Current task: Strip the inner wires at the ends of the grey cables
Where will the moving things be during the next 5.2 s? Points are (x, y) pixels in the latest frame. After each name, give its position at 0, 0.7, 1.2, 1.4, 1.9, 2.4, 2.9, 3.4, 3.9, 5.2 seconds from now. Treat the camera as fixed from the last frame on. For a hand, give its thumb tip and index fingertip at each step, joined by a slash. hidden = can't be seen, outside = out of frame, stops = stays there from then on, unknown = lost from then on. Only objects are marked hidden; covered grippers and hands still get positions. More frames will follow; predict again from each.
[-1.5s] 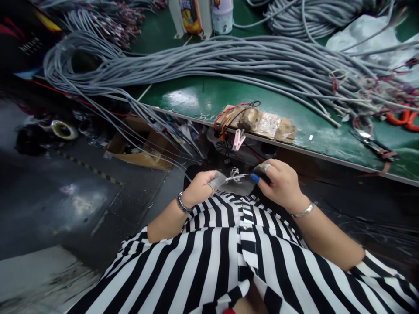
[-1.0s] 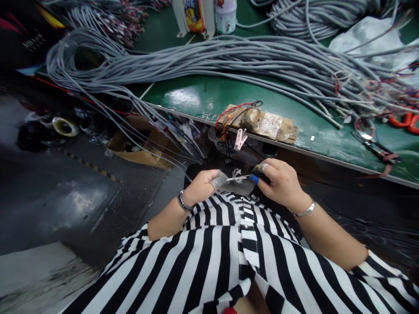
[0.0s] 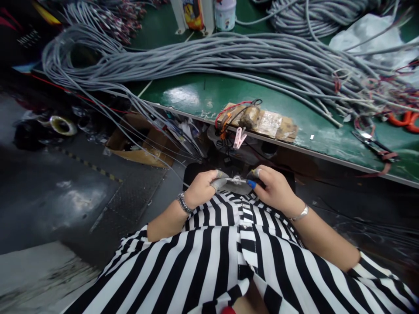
grey cable with stripped end: (228, 180) (227, 181) (229, 182) (230, 181) (230, 180) (225, 177) (228, 177) (232, 181) (233, 181) (231, 188)
thin metal pick tool: (247, 180) (255, 174) (251, 178) (249, 177) (246, 182) (253, 177) (257, 172) (256, 180) (253, 180) (280, 152)
left hand: (225, 181)/(228, 180) (226, 182)/(229, 184) (227, 184)/(229, 185) (227, 184)/(230, 185) (226, 182)/(228, 182) (220, 182)/(224, 183) (225, 179)/(228, 177) (223, 184)/(231, 180) (224, 184)/(230, 181) (227, 192)/(227, 194)
right hand: (253, 182)/(255, 184) (262, 177)/(265, 180) (257, 180)/(262, 184) (254, 179)/(256, 183) (250, 190)/(251, 191) (254, 179)/(256, 179) (262, 176)/(261, 177) (262, 182)/(263, 184) (260, 182)/(262, 185) (283, 160)/(281, 160)

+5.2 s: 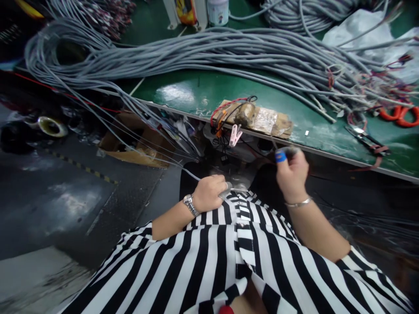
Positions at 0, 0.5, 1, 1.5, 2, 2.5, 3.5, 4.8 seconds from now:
grey cable with stripped end: (228, 187) (228, 180) (228, 181) (226, 180) (226, 180) (226, 178) (225, 180) (228, 183)
thin metal pick tool: (276, 149) (250, 177) (248, 176) (248, 176) (243, 176) (245, 175) stops
left hand: (224, 190)/(224, 193) (224, 182)/(225, 182) (222, 184)/(224, 184) (219, 183)/(223, 183) (221, 181)/(224, 181) (223, 181)/(223, 180) (223, 183)/(224, 179) (226, 185)/(222, 189)
right hand: (278, 157)/(276, 157) (255, 181)/(258, 183) (255, 180)/(258, 182) (254, 179)/(257, 181) (248, 179)/(250, 182) (249, 178)/(252, 180) (246, 179)/(249, 183) (244, 175)/(245, 176)

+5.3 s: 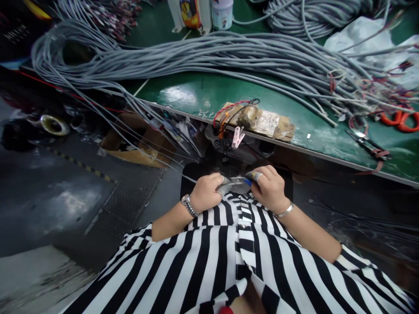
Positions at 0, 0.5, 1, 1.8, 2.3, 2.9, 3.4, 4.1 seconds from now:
grey cable with stripped end: (228, 183) (228, 182) (229, 184) (227, 180) (228, 182) (227, 183) (227, 183) (224, 176)
thin metal pick tool: (247, 177) (247, 174) (248, 175) (255, 177) (247, 178) (244, 176) (243, 176) (257, 164)
left hand: (225, 185)/(222, 190) (222, 185)/(221, 190) (224, 185)/(222, 189) (223, 182)/(222, 184) (223, 184)/(222, 187) (223, 184)/(220, 189) (224, 186)/(223, 189) (223, 179)/(222, 175)
right hand: (252, 180)/(249, 178) (250, 177)/(253, 179) (253, 178)/(257, 181) (259, 178)/(264, 180) (253, 180)/(257, 183) (247, 178)/(252, 181) (248, 178)/(252, 180) (261, 168)/(261, 167)

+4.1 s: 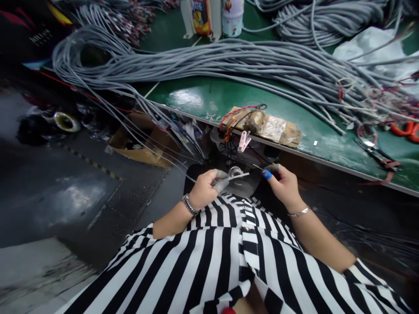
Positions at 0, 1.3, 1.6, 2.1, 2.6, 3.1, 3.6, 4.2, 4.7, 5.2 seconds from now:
thin metal pick tool: (261, 168) (250, 177) (248, 179) (247, 180) (248, 181) (248, 182) (251, 178) (258, 176) (252, 171) (262, 166)
left hand: (227, 182)/(227, 178) (223, 186)/(222, 188) (219, 187)/(222, 190) (222, 188)/(223, 190) (226, 187)/(226, 189) (224, 187)/(226, 189) (223, 190)/(226, 190) (227, 184)/(227, 182) (231, 188)/(229, 184) (232, 187)/(230, 184)
right hand: (266, 172)/(266, 172) (256, 181)/(257, 181) (253, 181)/(255, 182) (250, 182)/(252, 183) (247, 185)/(248, 184) (248, 186)/(250, 186) (247, 182)/(250, 176) (249, 180)/(253, 174) (238, 176)/(243, 164) (243, 175)/(247, 166)

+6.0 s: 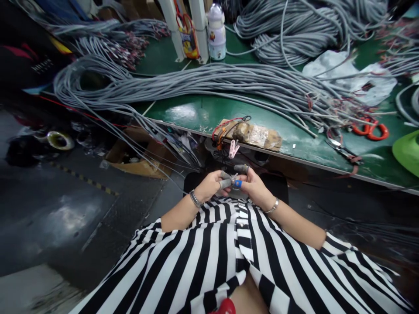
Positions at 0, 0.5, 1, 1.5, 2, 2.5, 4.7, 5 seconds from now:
grey cable with stripped end: (230, 181) (224, 174) (206, 164) (216, 172) (215, 171) (221, 176) (218, 184) (218, 173)
thin metal pick tool: (247, 174) hidden hidden hidden hidden hidden (243, 173) (240, 165)
left hand: (235, 184)/(229, 181) (226, 177)/(224, 175) (212, 162)/(208, 165) (218, 167)/(215, 168) (213, 166)/(215, 168) (211, 163)/(214, 171) (210, 173)/(210, 172) (221, 178)/(219, 177)
right hand: (235, 182)/(236, 170) (231, 185)/(231, 164) (229, 191)/(224, 175) (223, 174)/(226, 175) (226, 177)/(228, 177) (220, 184)/(226, 178) (228, 173)/(231, 176) (229, 172)/(228, 169)

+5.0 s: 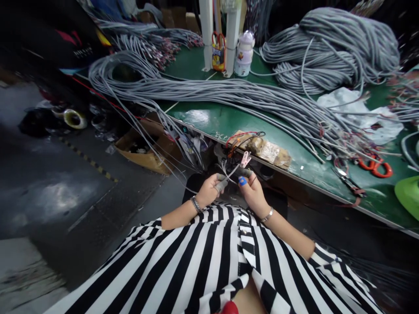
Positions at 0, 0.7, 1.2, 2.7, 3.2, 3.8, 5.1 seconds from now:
grey cable with stripped end: (226, 178) (214, 189) (225, 177) (234, 183) (231, 180) (237, 177) (229, 184)
thin metal pick tool: (249, 174) (260, 175) (268, 175) hidden hidden hidden (267, 186)
left hand: (229, 183)/(226, 183) (214, 190)/(215, 192) (223, 180)/(224, 178) (234, 184)/(231, 187) (231, 184)/(230, 182) (236, 179)/(235, 179) (227, 187)/(225, 185)
right hand: (238, 179)/(237, 176) (226, 194)/(219, 187) (260, 168)/(254, 179) (258, 156)/(246, 166) (253, 153)/(244, 162) (252, 149)/(245, 160) (249, 185)/(251, 191)

